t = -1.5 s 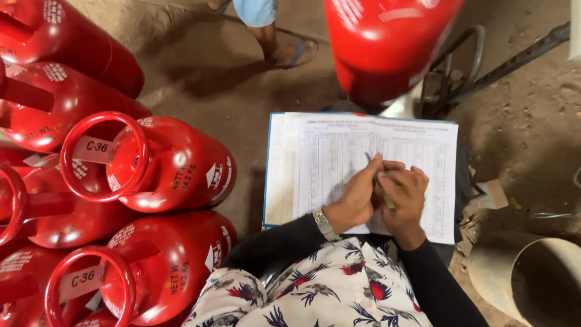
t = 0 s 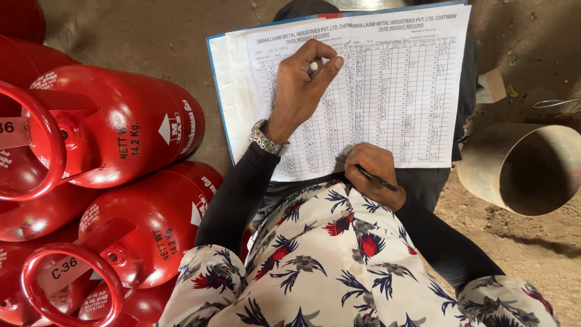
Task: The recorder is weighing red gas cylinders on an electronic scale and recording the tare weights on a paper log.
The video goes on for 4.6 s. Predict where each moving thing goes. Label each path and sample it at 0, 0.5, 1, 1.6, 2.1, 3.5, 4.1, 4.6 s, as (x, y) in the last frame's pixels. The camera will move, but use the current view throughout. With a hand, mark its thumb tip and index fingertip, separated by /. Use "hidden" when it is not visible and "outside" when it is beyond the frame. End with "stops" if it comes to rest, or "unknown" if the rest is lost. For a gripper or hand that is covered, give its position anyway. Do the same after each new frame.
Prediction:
black pen: (375, 178) (372, 176) (384, 172) (346, 126) (341, 117) (407, 95) (406, 94) (406, 89)
white chalk piece: (313, 67) (315, 68) (315, 67) hidden hidden hidden outside hidden
left hand: (339, 61)/(334, 61) (342, 62)/(336, 62) (340, 65)/(335, 64) (371, 96)/(382, 99) (355, 87)/(373, 77) outside outside outside/(355, 9)
right hand: (348, 166)/(353, 165) (348, 162)/(352, 162) (362, 159)/(363, 164) (358, 126)/(368, 102) (362, 111)/(368, 98) (391, 91)/(393, 85) (392, 87)/(392, 83) (401, 85)/(396, 74)

